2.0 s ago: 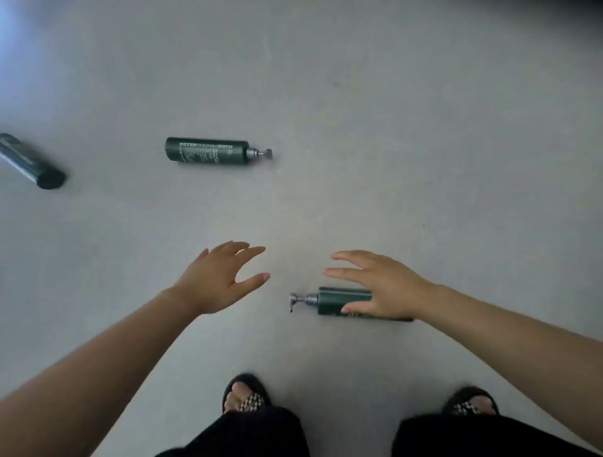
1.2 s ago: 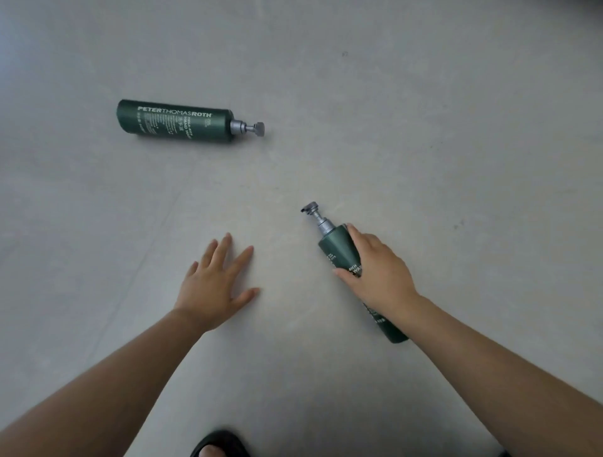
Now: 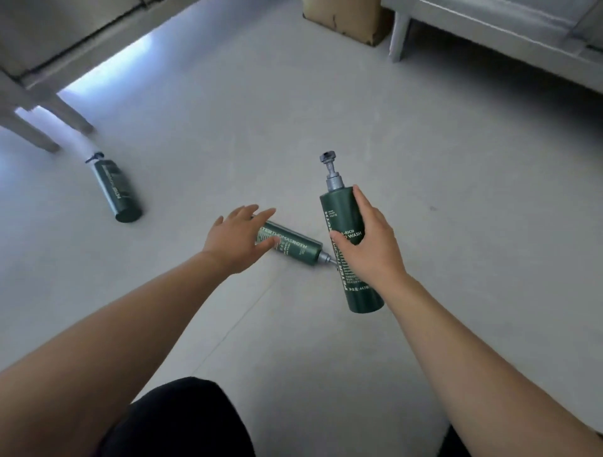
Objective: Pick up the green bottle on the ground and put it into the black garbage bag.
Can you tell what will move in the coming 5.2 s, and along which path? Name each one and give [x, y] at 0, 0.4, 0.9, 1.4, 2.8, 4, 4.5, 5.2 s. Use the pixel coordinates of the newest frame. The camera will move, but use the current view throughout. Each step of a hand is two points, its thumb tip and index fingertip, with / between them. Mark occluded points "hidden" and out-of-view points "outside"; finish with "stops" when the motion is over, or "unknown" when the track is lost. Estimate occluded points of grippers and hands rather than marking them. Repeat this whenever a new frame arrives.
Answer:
green pump bottle: [351, 249] [352, 215] [372, 236] [362, 241] hidden hidden hidden hidden
green pump bottle: [285, 241] [285, 241] [284, 241] [283, 257] hidden hidden hidden hidden
left hand: [275, 236]/[271, 207] [302, 237]/[296, 212] [300, 241]/[308, 226] [292, 244]/[280, 223] unknown
right hand: [333, 231]/[357, 183] [334, 204]/[348, 165] [358, 225]/[375, 188] [347, 232]/[360, 195] unknown

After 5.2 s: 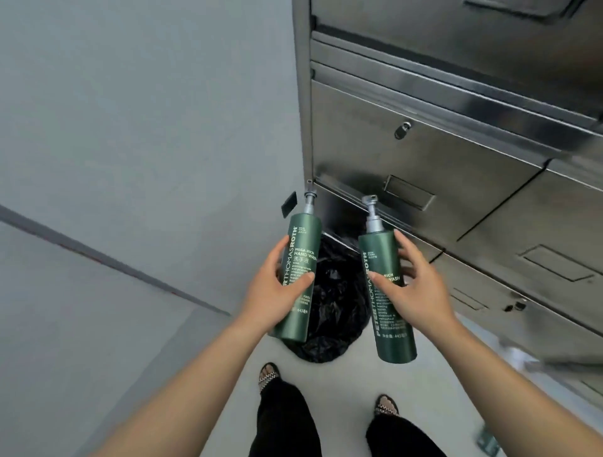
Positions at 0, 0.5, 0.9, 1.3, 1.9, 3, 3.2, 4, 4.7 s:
green pump bottle: [387, 295] [370, 295] [355, 304] [348, 311] [343, 310] [330, 303] stops
green pump bottle: [298, 277] [306, 280] [318, 295] [317, 302] [312, 299] stops
left hand: [314, 276]/[294, 233] [318, 277]/[310, 249] [327, 298]/[325, 278] [325, 306]/[322, 286] [308, 298]/[310, 283] [309, 304]/[308, 288] [321, 298]/[321, 282] outside outside
right hand: [368, 275]/[395, 226] [362, 274]/[384, 253] [349, 295]/[365, 282] [342, 304]/[358, 293] [336, 304]/[350, 292] [328, 299]/[339, 287] [336, 303]/[346, 290] outside outside

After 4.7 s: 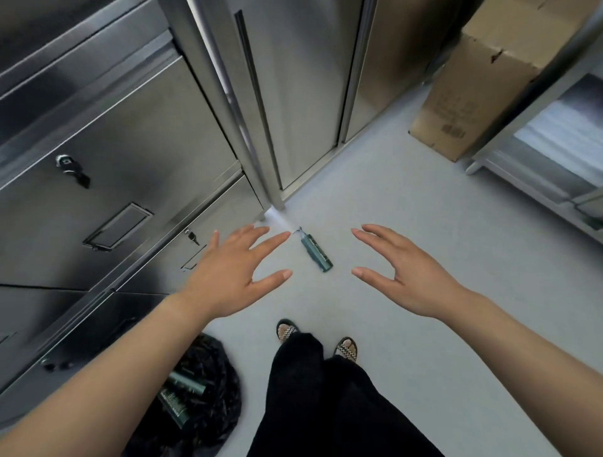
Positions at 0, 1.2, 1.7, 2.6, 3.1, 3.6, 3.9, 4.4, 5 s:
green pump bottle: [317, 253] [314, 255] [308, 250] [183, 259] outside outside outside [117, 433] [171, 387]
left hand: [286, 272]/[288, 231] [292, 272]/[286, 258] [290, 266]/[282, 253] [141, 327]/[103, 304] outside outside outside outside [130, 443]/[118, 435]
right hand: [357, 269]/[351, 227] [312, 259]/[314, 243] [306, 255]/[307, 239] [190, 277]/[157, 219] outside outside outside [108, 450]/[99, 419] [167, 399]/[163, 377]

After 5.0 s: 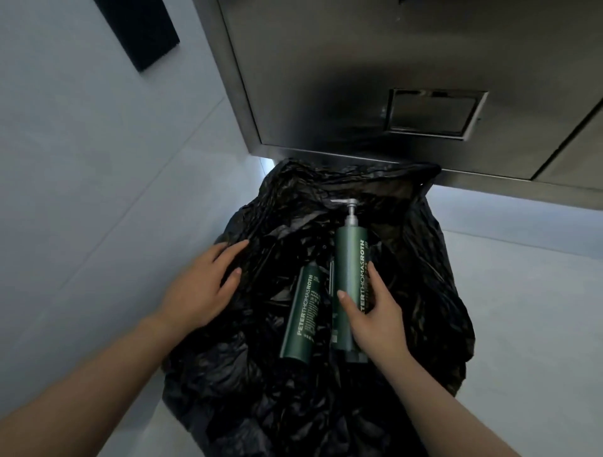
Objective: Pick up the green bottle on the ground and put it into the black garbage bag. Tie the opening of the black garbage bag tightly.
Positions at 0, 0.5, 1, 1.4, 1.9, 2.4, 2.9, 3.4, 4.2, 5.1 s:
green pump bottle: [351, 287] [337, 306] [327, 306] stops
black garbage bag: [316, 318] [316, 318] [316, 318] [316, 318] [311, 324] [337, 311] [344, 331] [338, 303] [322, 276] [296, 276]
left hand: [238, 267]/[244, 237] [232, 288]/[234, 239] [249, 274]/[238, 219] [347, 343]/[356, 300] [321, 355]/[337, 326] [314, 345]/[321, 333] [337, 299]/[345, 280] [357, 269]/[363, 235] [332, 235]/[337, 219] [299, 247]/[301, 243]
right hand: [339, 293]/[369, 259] [324, 313]/[353, 277] [369, 293]/[386, 259] [383, 332]/[388, 296] [397, 411]/[389, 399] [394, 323]/[391, 319] [454, 274]/[459, 250] [416, 252]/[409, 231] [328, 203]/[324, 152] [307, 270]/[305, 231]

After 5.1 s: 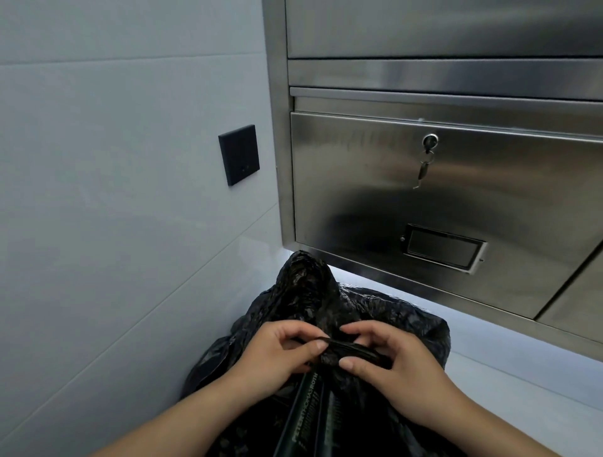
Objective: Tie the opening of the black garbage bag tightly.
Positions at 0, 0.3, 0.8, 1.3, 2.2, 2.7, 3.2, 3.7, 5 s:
black garbage bag: [320, 372] [322, 376] [327, 367] [318, 394] [326, 377] [341, 401] [338, 405] [343, 382] [363, 390]
left hand: [326, 344]/[329, 342] [329, 342]/[332, 341] [328, 330]/[333, 327] [254, 352]/[257, 338] [274, 277]/[286, 264] [255, 309]/[250, 282] [297, 360]/[303, 316] [291, 339]/[282, 327] [392, 355]/[375, 285]
right hand: [336, 368]/[337, 333] [349, 365]/[338, 346] [351, 339]/[340, 318] [337, 336]/[330, 332] [387, 286]/[385, 282] [437, 301]/[437, 300] [409, 310]/[407, 308] [400, 301]/[396, 298] [398, 340]/[390, 332]

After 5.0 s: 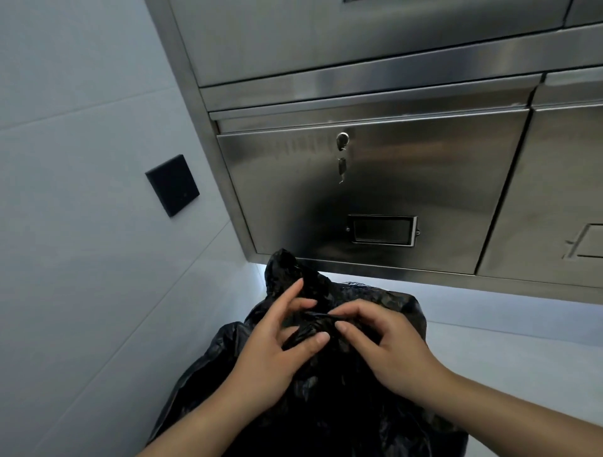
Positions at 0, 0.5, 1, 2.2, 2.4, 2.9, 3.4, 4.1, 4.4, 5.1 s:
black garbage bag: [313, 377] [291, 388] [302, 387] [304, 387] [302, 384] [301, 380] [303, 384] [301, 381] [297, 375] [299, 382]
left hand: [326, 339]/[309, 280] [324, 345]/[315, 315] [322, 334]/[327, 322] [346, 340]/[333, 304] [320, 323]/[322, 304] [310, 318]/[318, 306] [326, 322]/[327, 300] [307, 311]/[315, 299] [300, 302]/[309, 289] [320, 321]/[325, 308]
right hand: [336, 324]/[326, 318] [306, 342]/[306, 336] [323, 329]/[318, 322] [327, 294]/[329, 297] [327, 335]/[325, 299] [325, 327]/[317, 288] [326, 320]/[334, 304] [324, 350]/[318, 295] [329, 323]/[316, 293] [331, 325]/[320, 304]

